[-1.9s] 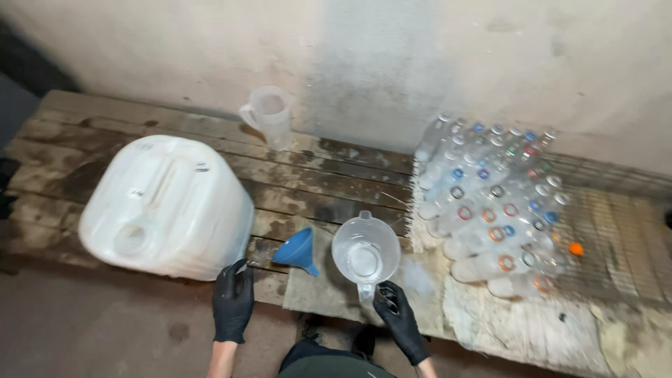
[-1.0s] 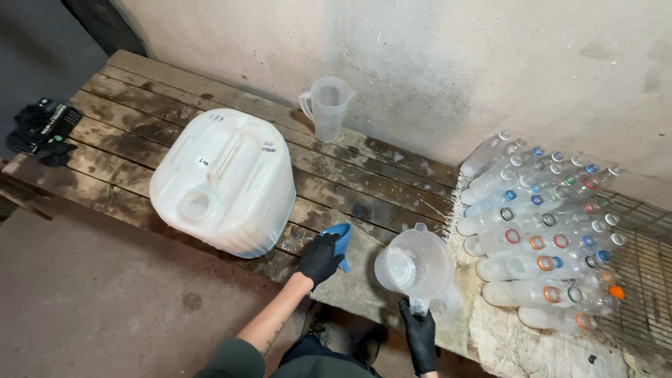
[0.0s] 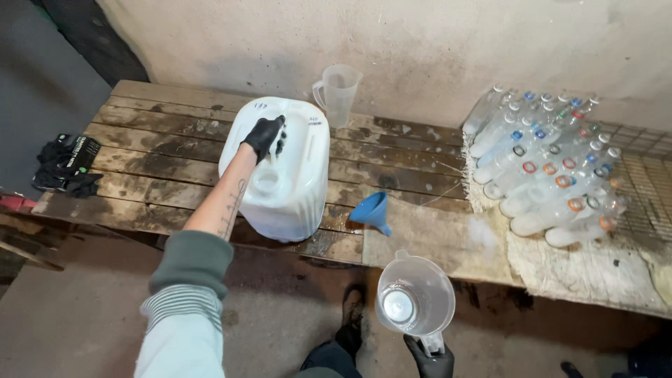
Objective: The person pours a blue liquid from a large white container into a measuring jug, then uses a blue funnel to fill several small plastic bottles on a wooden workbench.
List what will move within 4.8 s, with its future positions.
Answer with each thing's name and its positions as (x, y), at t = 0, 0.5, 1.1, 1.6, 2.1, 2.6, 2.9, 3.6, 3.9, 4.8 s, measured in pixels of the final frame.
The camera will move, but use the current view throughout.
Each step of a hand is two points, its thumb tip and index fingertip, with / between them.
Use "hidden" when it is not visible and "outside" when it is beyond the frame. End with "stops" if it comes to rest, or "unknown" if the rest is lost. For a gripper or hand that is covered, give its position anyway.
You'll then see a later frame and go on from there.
large white plastic jerrycan: (278, 168) (286, 165) (300, 171) (289, 176) (273, 205) (267, 228) (260, 243) (257, 260) (265, 260) (263, 266)
wide clear measuring jug: (414, 298) (343, 369) (256, 304) (246, 319) (236, 343) (232, 346) (239, 346) (242, 366) outside outside
left hand: (285, 115)/(285, 132) (312, 100)/(319, 113) (301, 108)/(312, 120) (289, 121)/(299, 148) (268, 164)/(286, 176) (264, 200)/(278, 209) (254, 223)/(269, 223) (248, 277)/(264, 280) (258, 288)/(265, 301) (249, 307)/(256, 325)
right hand: (408, 337)/(420, 338) outside (239, 337)/(250, 350) (226, 352)/(238, 356) (213, 373)/outside (209, 375)/outside (216, 373)/outside outside outside outside

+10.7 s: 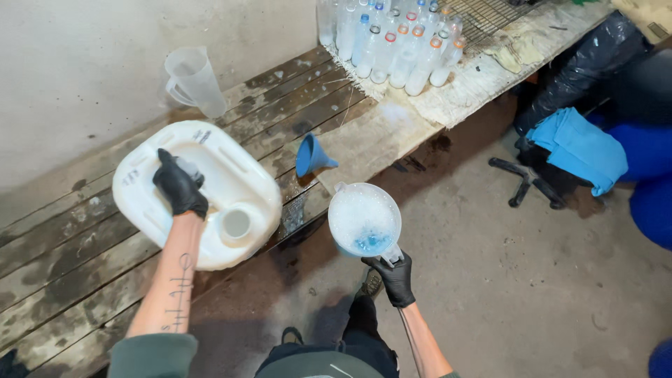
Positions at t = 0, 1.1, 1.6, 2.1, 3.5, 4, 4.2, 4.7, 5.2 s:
wide clear measuring jug: (364, 220) (399, 59) (399, 80) (408, 70) (400, 77) stops
blue plastic funnel: (313, 156) (313, 156) (313, 156) (313, 156) (305, 149) (281, 113) (308, 75) (329, 99) (323, 115)
clear plastic bottle with orange neck ring: (422, 69) (422, 69) (422, 69) (422, 69) (426, 27) (332, 93) (329, 138) hidden hidden
right hand: (364, 260)/(375, 250) (398, 112)/(405, 102) (407, 121)/(405, 112) (422, 117)/(408, 109) (432, 6)/outside (345, 61)/(341, 41) (331, 110)/(324, 89) (343, 109)/(333, 98) (416, 116)/(425, 94)

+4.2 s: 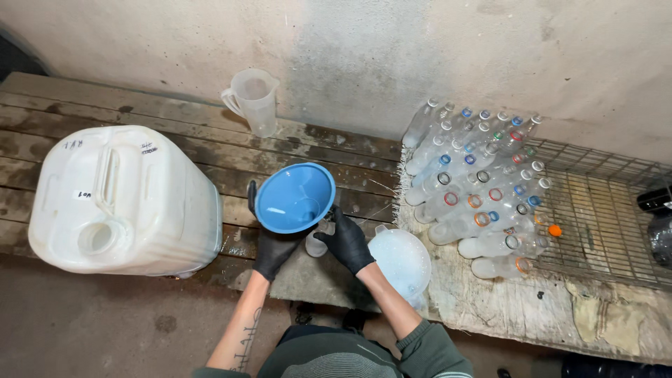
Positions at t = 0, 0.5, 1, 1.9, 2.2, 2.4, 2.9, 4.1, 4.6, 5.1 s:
wide clear measuring jug: (399, 264) (399, 264) (399, 264) (404, 262) (417, 262) (419, 257) (394, 249) stops
blue plastic funnel: (295, 198) (320, 222) (315, 225) (317, 223) (322, 223) (327, 225) stops
left hand: (310, 226)/(284, 198) (322, 239)/(293, 206) (324, 247)/(276, 213) (310, 240)/(306, 231) (317, 242)/(314, 241) (319, 242)/(318, 243) (321, 241)/(320, 238) (324, 238)/(316, 248) stops
right hand: (314, 234)/(330, 207) (325, 243)/(330, 223) (401, 304)/(430, 291) (412, 294)/(423, 276) (437, 300)/(447, 272) (448, 293)/(458, 261) (433, 272)/(438, 248) (425, 263)/(436, 253) (430, 261)/(440, 248) (425, 257)/(434, 243)

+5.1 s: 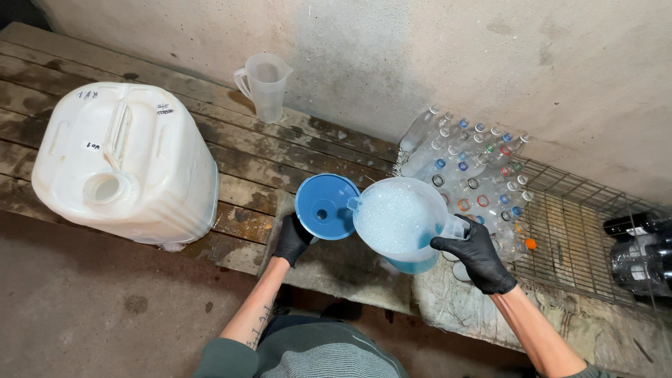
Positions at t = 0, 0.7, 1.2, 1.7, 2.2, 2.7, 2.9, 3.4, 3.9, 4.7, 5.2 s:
wide clear measuring jug: (401, 223) (399, 220) (402, 219) (401, 220) (399, 221) (401, 221) (401, 221) (402, 228) (389, 242) (405, 239) (405, 239)
blue plastic funnel: (327, 207) (328, 205) (327, 205) (328, 206) (328, 205) (327, 205) (326, 206) (321, 209) (312, 209) (272, 222) (387, 248)
left hand: (320, 221)/(313, 228) (320, 220)/(315, 224) (318, 220)/(313, 223) (319, 219)/(315, 224) (320, 220)/(313, 227) (321, 222)/(313, 228) (319, 223)/(312, 229) (313, 226)/(310, 227) (304, 225)/(301, 217) (304, 224)/(302, 211) (355, 250)/(362, 241)
right hand: (421, 240)/(430, 229) (419, 237)/(431, 228) (419, 237)/(429, 227) (418, 238)/(429, 227) (419, 239)/(430, 226) (422, 243)/(432, 232) (420, 245)/(430, 234) (418, 264)/(426, 243) (395, 278)/(405, 262) (417, 282)/(433, 272) (418, 263)/(415, 254)

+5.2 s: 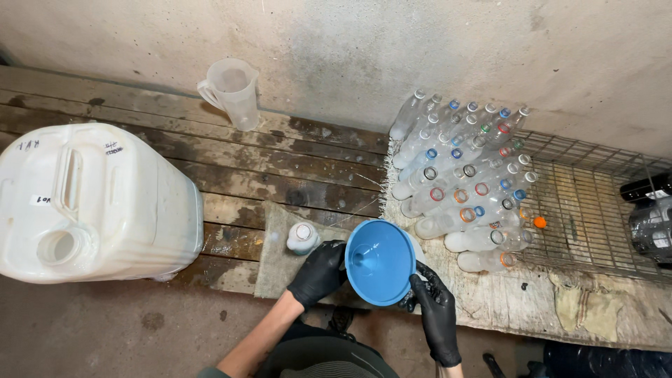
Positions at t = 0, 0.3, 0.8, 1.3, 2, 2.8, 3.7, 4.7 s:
blue plastic funnel: (379, 261) (377, 269) (399, 269) (409, 279) (409, 295) (411, 301) (336, 223) (306, 224)
clear plastic bottle with orange neck ring: (302, 238) (302, 238) (305, 233) (290, 125) (291, 112) (286, 105) stops
clear plastic bottle with red neck ring: (420, 203) (420, 203) (420, 203) (420, 203) (420, 203) (423, 206) (302, 238) hidden
left hand: (346, 265)/(353, 255) (340, 260)/(345, 261) (296, 228)/(299, 226) (291, 119)/(291, 111) (298, 94)/(301, 81) (418, 198)/(427, 201) (310, 241)/(301, 228) (302, 240)/(299, 230)
right hand: (413, 277)/(410, 264) (409, 283)/(410, 274) (425, 289)/(427, 282) (435, 302)/(438, 297) (432, 321)/(435, 318) (437, 328)/(438, 321) (367, 237)/(369, 228) (442, 283)/(421, 277)

